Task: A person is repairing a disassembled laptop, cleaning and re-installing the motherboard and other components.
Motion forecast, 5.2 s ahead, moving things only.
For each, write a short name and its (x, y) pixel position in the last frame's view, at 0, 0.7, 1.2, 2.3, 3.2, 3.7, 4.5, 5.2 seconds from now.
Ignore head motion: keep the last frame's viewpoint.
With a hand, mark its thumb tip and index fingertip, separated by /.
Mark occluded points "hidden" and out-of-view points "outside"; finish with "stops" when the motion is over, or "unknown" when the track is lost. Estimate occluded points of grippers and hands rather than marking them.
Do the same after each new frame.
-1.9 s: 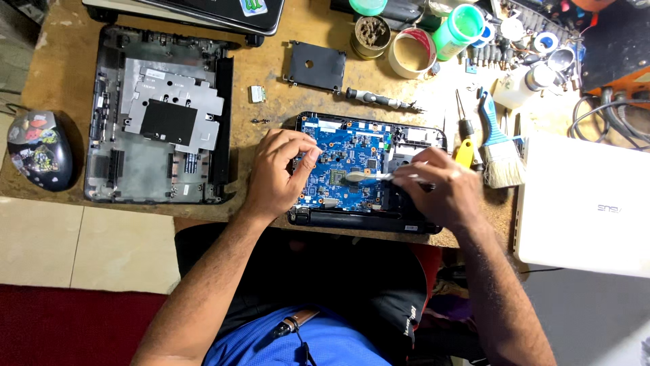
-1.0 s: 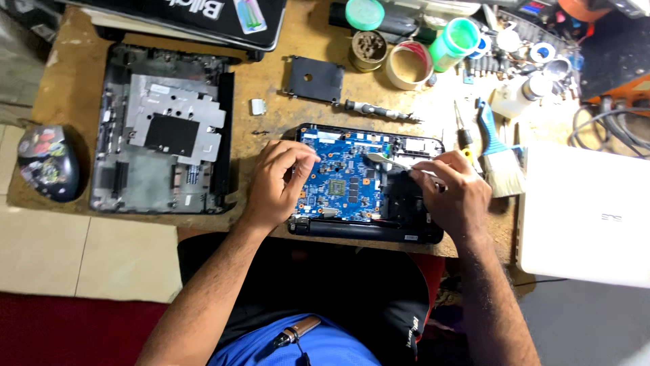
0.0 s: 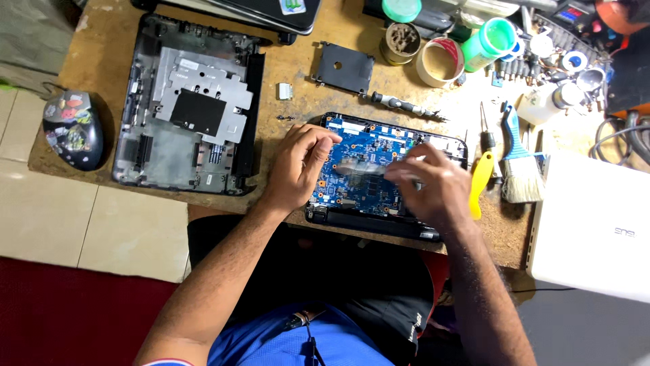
white toothbrush: (374, 171) (516, 178) (504, 178) stops
blue-handled paintbrush: (518, 155) (518, 155) (524, 151) (536, 138) (414, 148) (392, 173) (357, 162) (370, 173)
right hand: (393, 171)/(389, 173) (535, 158)/(545, 146) (512, 163)/(511, 168) (531, 143)/(540, 124) (405, 150)/(414, 139) (392, 171)/(388, 164) (347, 166)/(348, 152) (358, 176)/(363, 168)

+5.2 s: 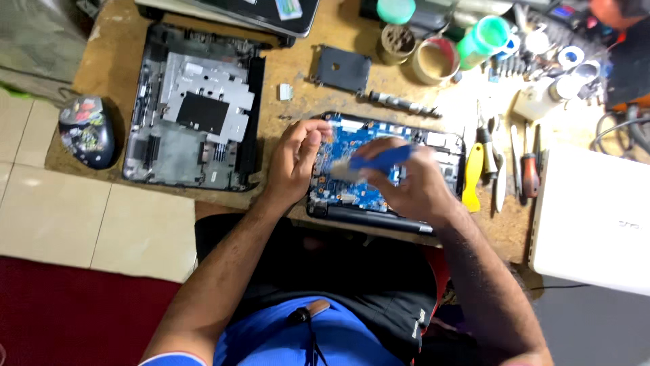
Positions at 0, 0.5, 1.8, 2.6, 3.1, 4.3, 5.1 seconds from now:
blue-handled paintbrush: (366, 164) (381, 157) (350, 172) (364, 156) (383, 158) (400, 159) (374, 169)
left hand: (315, 132)/(330, 129) (318, 134)/(333, 132) (308, 130)/(329, 127) (303, 132)/(320, 119) (313, 131)/(329, 124) (321, 131)/(334, 130) (326, 129)/(339, 131)
right hand: (355, 168)/(359, 160) (377, 162)/(380, 151) (339, 177)/(341, 177) (369, 163)/(364, 152) (380, 170)/(370, 165) (402, 161)/(390, 156) (368, 177)/(358, 172)

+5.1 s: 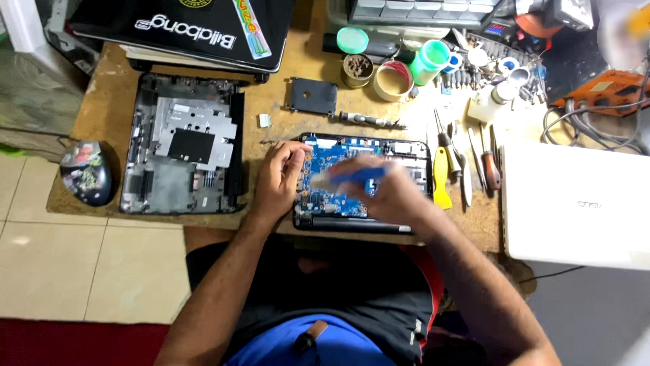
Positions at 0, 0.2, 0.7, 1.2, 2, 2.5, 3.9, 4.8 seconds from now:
blue-handled paintbrush: (345, 178) (360, 173) (358, 162) (350, 179) (337, 179) (358, 142) (399, 144) (373, 145)
left hand: (301, 149)/(312, 150) (298, 151)/(310, 152) (295, 153)/(308, 153) (297, 154)/(309, 155) (281, 151)/(302, 151) (290, 151)/(308, 152) (307, 157)/(308, 174) (298, 150)/(309, 162)
right hand: (341, 185)/(332, 182) (362, 179)/(356, 162) (358, 159)/(354, 157) (352, 181)/(344, 177) (340, 184)/(332, 181) (351, 144)/(346, 144) (386, 147)/(380, 141) (378, 149)/(371, 141)

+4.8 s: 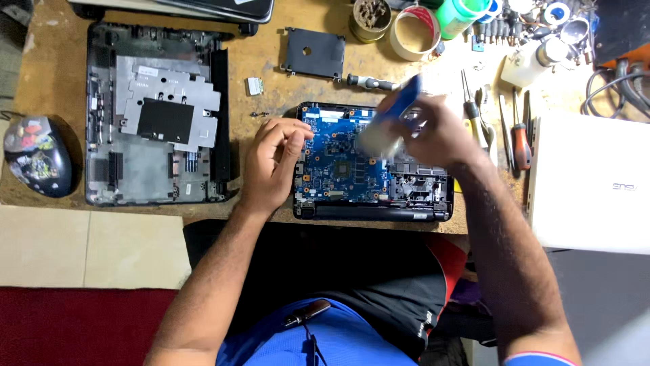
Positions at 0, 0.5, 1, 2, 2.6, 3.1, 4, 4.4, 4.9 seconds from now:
blue-handled paintbrush: (389, 118) (311, 136) (315, 105) (622, 157) (481, 165) (457, 118) (537, 126) (530, 130) (530, 130)
gray and black precision screwdriver: (376, 84) (376, 84) (376, 84) (376, 84) (376, 84) (376, 84) (376, 84) (376, 84) (386, 70)
left hand: (299, 131)/(311, 142) (280, 130)/(304, 130) (281, 130)/(298, 112) (397, 148)/(399, 135) (310, 135)/(319, 126) (286, 131)/(303, 121) (292, 131)/(306, 120) (294, 131)/(306, 122) (339, 165)/(341, 156)
right hand: (395, 123)/(387, 113) (331, 151)/(318, 146) (337, 111)/(330, 96) (449, 141)/(456, 127) (380, 164)/(372, 159) (393, 110)/(387, 103) (493, 129)/(519, 115) (454, 117)/(459, 106) (390, 82)/(388, 64)

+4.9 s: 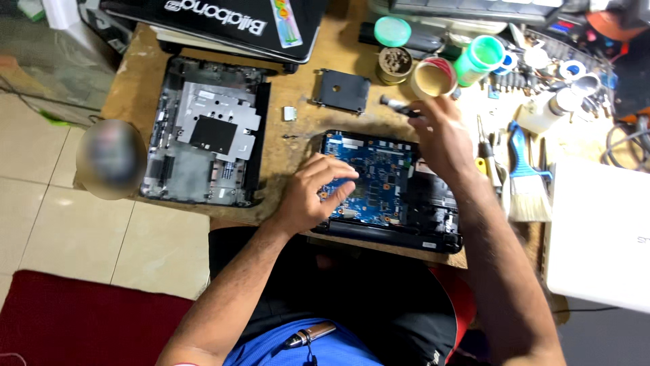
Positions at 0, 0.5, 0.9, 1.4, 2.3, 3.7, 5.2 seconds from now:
gray and black precision screwdriver: (406, 109) (462, 120) (482, 120) (465, 126) (461, 134) (438, 123) (441, 126)
tiny screw: hidden hidden hidden (392, 150) (400, 145) stops
left hand: (354, 184)/(357, 178) (288, 144)/(285, 135) (285, 125)/(281, 128) (392, 152)/(385, 144) (392, 149)/(398, 131) (379, 136)/(395, 119) (376, 147)/(404, 134)
right hand: (409, 119)/(408, 104) (455, 136)/(465, 127) (471, 136)/(484, 129) (445, 130)/(511, 99) (450, 138)/(510, 120) (425, 133)/(463, 99) (428, 133)/(459, 109)

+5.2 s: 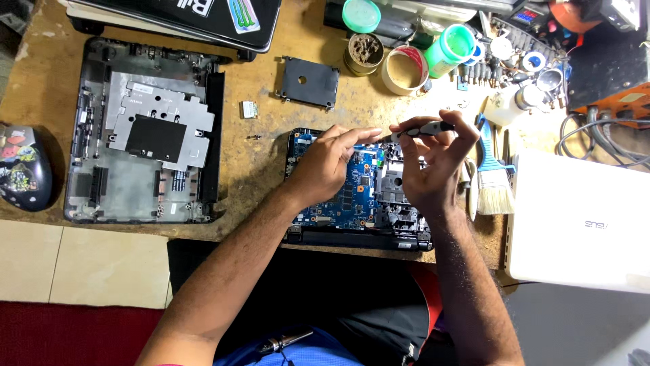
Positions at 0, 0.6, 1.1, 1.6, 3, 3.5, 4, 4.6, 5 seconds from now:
gray and black precision screwdriver: (420, 130) (392, 122) (395, 128) (393, 130) (399, 109) (422, 198) (451, 201) (428, 209) (423, 207)
small silver wireless card: (249, 109) (249, 109) (249, 109) (249, 109) (250, 109) (385, 202) (415, 205) (394, 219) (389, 218)
tiny screw: (375, 143) (366, 152) (349, 160) (347, 162) hidden hidden hidden hidden hidden
left hand: (348, 147)/(377, 133) (339, 132)/(355, 115) (328, 172)/(340, 164) (329, 174)/(338, 164) (254, 119)/(246, 105) (387, 214)/(391, 191) (401, 214)/(397, 208) (387, 239)/(382, 236) (385, 238)/(382, 235)
right hand: (404, 134)/(438, 111) (393, 120)/(394, 102) (394, 132)/(381, 99) (383, 119)/(388, 103) (378, 129)/(377, 72) (406, 202)/(400, 194) (426, 207)/(423, 193) (405, 220)/(400, 210) (400, 219)/(397, 210)

